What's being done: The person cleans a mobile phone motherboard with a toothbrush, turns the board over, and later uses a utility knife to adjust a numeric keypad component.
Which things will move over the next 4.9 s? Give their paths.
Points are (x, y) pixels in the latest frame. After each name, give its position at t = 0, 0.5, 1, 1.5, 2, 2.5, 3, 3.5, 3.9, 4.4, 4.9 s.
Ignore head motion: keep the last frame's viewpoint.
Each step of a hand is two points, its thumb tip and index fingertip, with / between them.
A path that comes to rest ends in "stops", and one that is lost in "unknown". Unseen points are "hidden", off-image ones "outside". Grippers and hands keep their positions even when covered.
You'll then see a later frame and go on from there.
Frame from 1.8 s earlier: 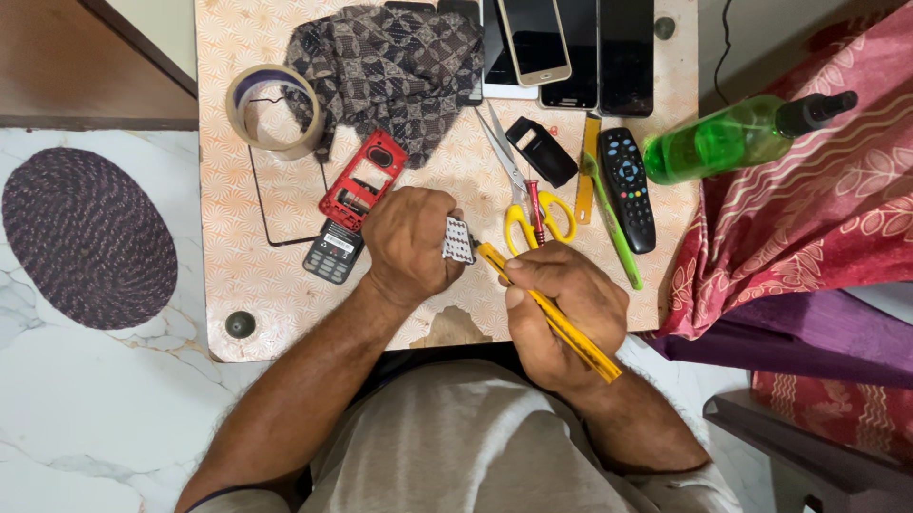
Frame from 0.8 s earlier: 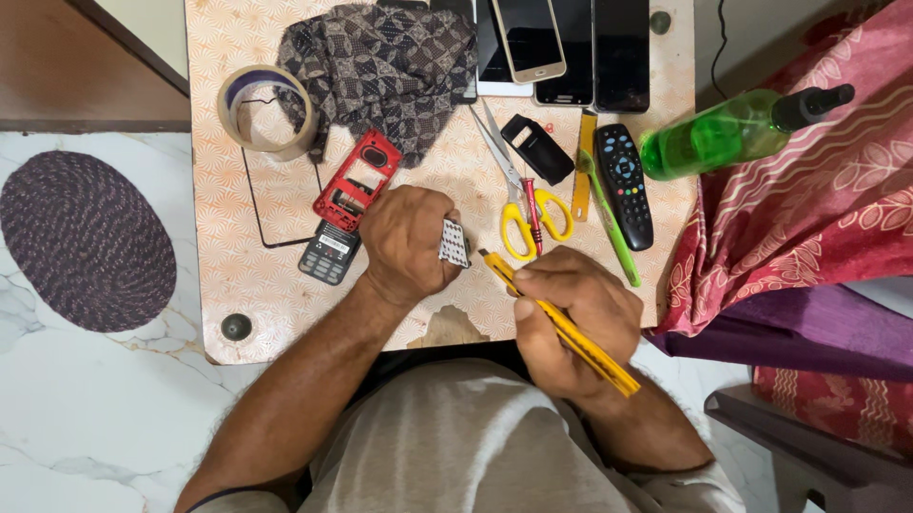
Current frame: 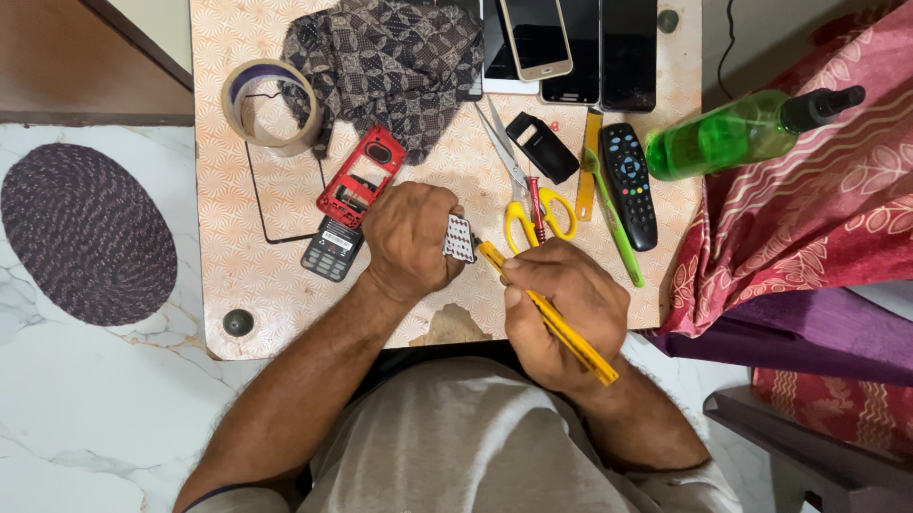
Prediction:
yellow utility knife: (548, 312) (554, 312) (555, 308) (569, 320) (560, 314) (558, 311) (555, 302) (560, 304) (555, 301) (560, 299) (565, 292)
right hand: (516, 280)/(517, 265) (518, 281)/(520, 270) (520, 278)/(523, 264) (531, 289)/(530, 273) (522, 281)/(528, 269) (520, 280)/(524, 264) (519, 276)/(520, 258) (525, 277)/(527, 260) (521, 270)/(525, 258) (524, 274)/(523, 259) (531, 264)/(531, 250)

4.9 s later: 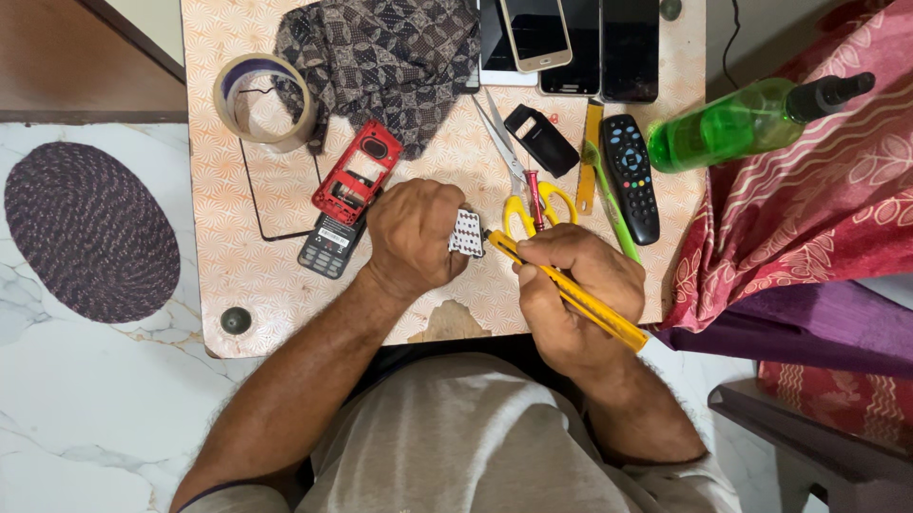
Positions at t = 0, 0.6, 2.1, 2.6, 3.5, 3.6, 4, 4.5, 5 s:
blue phone motherboard with white keypad: (461, 232) (462, 236) (394, 176) (412, 181) (444, 243) (439, 248) (444, 254) (451, 247) (462, 203)
yellow utility knife: (566, 289) (574, 288) (522, 262) (561, 255) hidden hidden hidden hidden (567, 216)
small oval phone speaker: hidden hidden (411, 249) (416, 254) (412, 274) (411, 276) (431, 285) stops
left hand: (465, 218)/(457, 198) (469, 216)/(454, 198) (397, 159)/(421, 160) (359, 135)/(455, 162) (419, 195)/(498, 196) (420, 195)/(499, 186) (392, 175)/(502, 196) (385, 166)/(495, 196) (442, 221)/(482, 170)
right hand: (531, 260)/(532, 246) (537, 268)/(534, 254) (539, 282)/(530, 250) (569, 258)/(581, 270) (466, 256)/(445, 221) (462, 259)/(436, 229) (469, 270)/(455, 252) (480, 260)/(476, 247) (482, 208)/(496, 194)

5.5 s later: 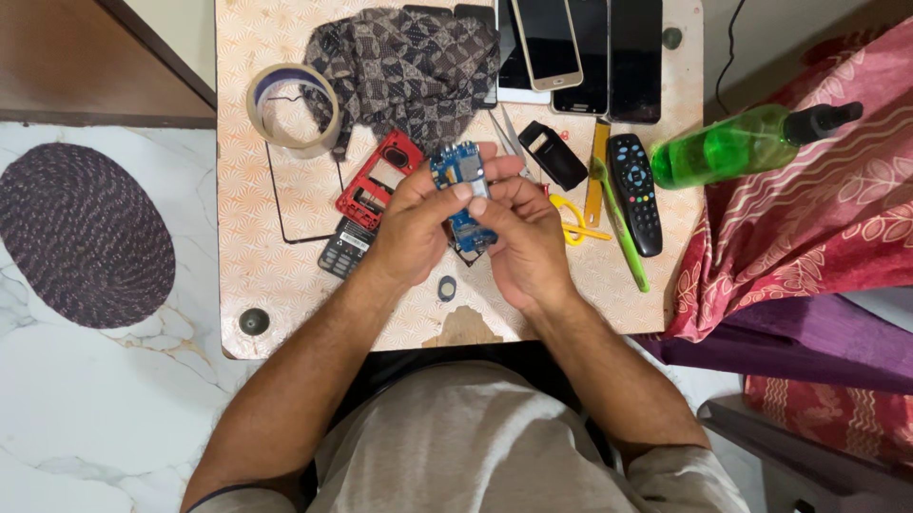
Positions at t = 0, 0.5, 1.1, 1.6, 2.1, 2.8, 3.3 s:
blue phone motherboard with white keypad: (464, 197) (455, 187) (452, 184) (468, 203) (477, 211) (467, 195) (457, 190)
small oval phone speaker: (447, 288) (447, 288) (447, 288) (447, 288) (447, 288) (452, 291) (471, 294)
small metal phone frame piece: (468, 254) (468, 254) (477, 245) hidden hidden (496, 237) (496, 237)
left hand: (464, 187)/(490, 152) (458, 181)/(482, 147) (457, 182)/(481, 144) (471, 209)/(501, 168) (480, 214)/(514, 174) (467, 200)/(488, 156) (456, 195)/(478, 153)
right hand: (480, 205)/(485, 197) (505, 230)/(519, 224) (473, 262)/(484, 230) (485, 265)/(507, 235) (493, 270)/(503, 245) (469, 293)/(450, 275) (483, 299)/(483, 292)

